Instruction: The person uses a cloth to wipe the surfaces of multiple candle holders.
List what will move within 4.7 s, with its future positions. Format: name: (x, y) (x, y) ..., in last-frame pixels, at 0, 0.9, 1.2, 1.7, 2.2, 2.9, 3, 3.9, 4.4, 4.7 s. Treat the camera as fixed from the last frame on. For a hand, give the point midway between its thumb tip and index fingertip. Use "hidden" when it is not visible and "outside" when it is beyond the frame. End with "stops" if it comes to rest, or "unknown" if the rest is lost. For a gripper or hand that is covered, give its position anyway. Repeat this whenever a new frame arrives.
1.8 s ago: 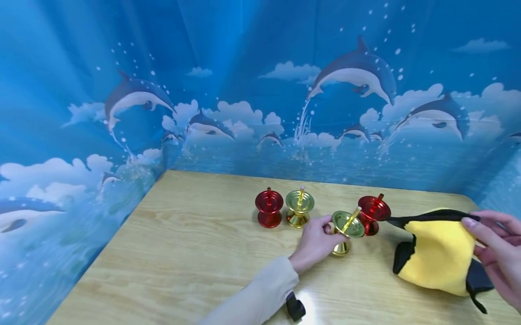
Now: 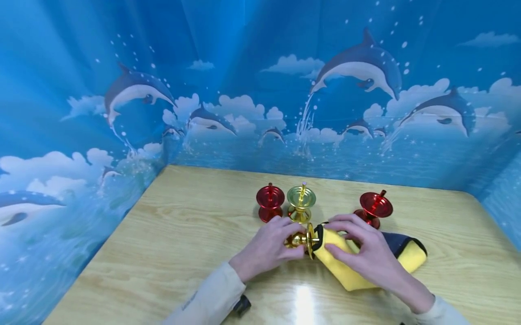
gold candle holder: (303, 240) (302, 241) (297, 239) (299, 240) (289, 237) (296, 241) (298, 244) (296, 244) (298, 242) (306, 234)
yellow and dark gray cloth: (366, 255) (365, 260) (365, 260) (364, 258) (362, 259) (363, 249) (364, 251) (357, 246) (352, 256) (350, 255)
left hand: (306, 242) (306, 241) (301, 242) (303, 243) (292, 240) (299, 244) (301, 245) (301, 249) (304, 249) (300, 231)
right hand: (325, 240) (318, 244) (321, 245) (312, 244) (325, 239) (323, 233) (316, 240) (307, 255) (311, 247) (321, 233)

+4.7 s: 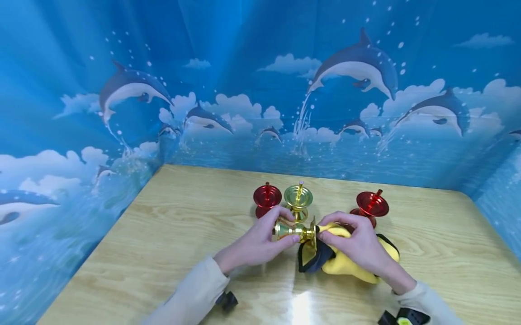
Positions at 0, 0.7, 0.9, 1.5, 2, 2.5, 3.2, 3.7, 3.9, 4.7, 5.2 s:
gold candle holder: (303, 233) (303, 236) (302, 242) (295, 242) (297, 235) (299, 237) (297, 238) (287, 221) (293, 225) (301, 232) (296, 240)
yellow and dark gray cloth: (347, 254) (348, 254) (348, 256) (353, 246) (348, 253) (350, 254) (352, 252) (354, 248) (349, 252) (351, 254) (361, 241)
left hand: (297, 230) (295, 230) (293, 229) (291, 233) (291, 225) (292, 225) (291, 224) (277, 213) (283, 215) (290, 218) (283, 222)
right hand: (318, 232) (319, 235) (318, 240) (308, 259) (312, 237) (314, 244) (313, 245) (334, 223) (319, 230) (317, 234) (347, 212)

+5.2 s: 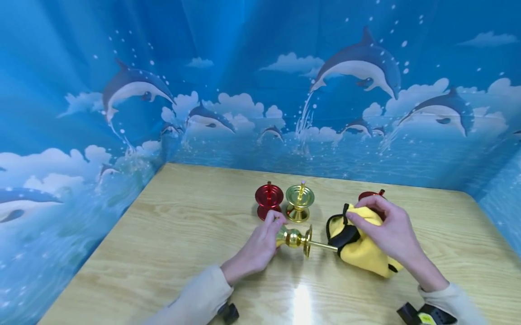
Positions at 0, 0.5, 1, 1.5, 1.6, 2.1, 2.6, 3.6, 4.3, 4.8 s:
gold candle holder: (298, 239) (310, 248) (310, 247) (305, 238) (304, 237) (305, 239) (306, 237) (313, 232) (305, 235) (308, 232)
left hand: (284, 221) (299, 230) (302, 229) (295, 222) (295, 221) (297, 222) (297, 220) (305, 220) (297, 221) (298, 218)
right hand: (349, 212) (323, 230) (320, 239) (316, 239) (316, 237) (317, 235) (316, 237) (325, 232) (314, 239) (318, 232)

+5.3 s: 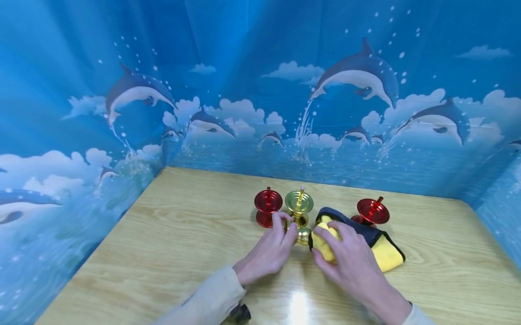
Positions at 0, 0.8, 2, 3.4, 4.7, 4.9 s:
gold candle holder: (304, 236) (307, 238) (308, 239) (304, 244) (301, 246) (301, 247)
yellow and dark gray cloth: (357, 240) (357, 240) (353, 237) (349, 240) (343, 244) (342, 247)
left hand: (295, 222) (299, 228) (297, 225) (302, 231) stops
right hand: (314, 243) (317, 242) (324, 236) (313, 250) stops

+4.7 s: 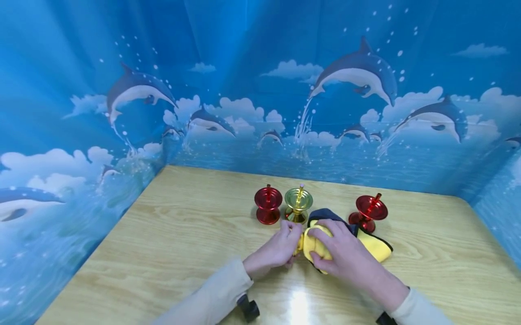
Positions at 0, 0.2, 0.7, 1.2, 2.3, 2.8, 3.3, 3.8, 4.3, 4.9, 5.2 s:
gold candle holder: (300, 243) (300, 244) (301, 232) (296, 239) (297, 235) (299, 229) (296, 235) (301, 227) stops
yellow and dark gray cloth: (342, 240) (341, 243) (337, 246) (332, 233) (330, 228) (332, 232) (331, 231) (332, 231) (333, 228) (328, 232) (334, 237)
right hand: (310, 244) (311, 246) (313, 243) (308, 244) (309, 240) (313, 237) (311, 239) (316, 235) (316, 234) (310, 225) (310, 217)

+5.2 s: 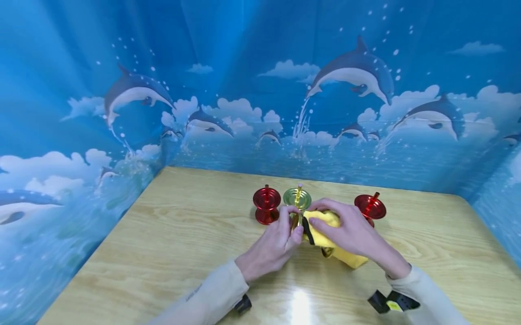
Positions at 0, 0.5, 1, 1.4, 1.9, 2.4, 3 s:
gold candle holder: (300, 227) (296, 227) (296, 224) (290, 233) (292, 233) (294, 227) (295, 228)
yellow and dark gray cloth: (332, 237) (327, 233) (329, 240) (325, 223) stops
left hand: (302, 220) (297, 216) (299, 218) (291, 214) (293, 217) (296, 220) (297, 218)
right hand: (308, 217) (301, 229) (304, 224) (300, 231) (303, 232) (305, 233) (307, 232)

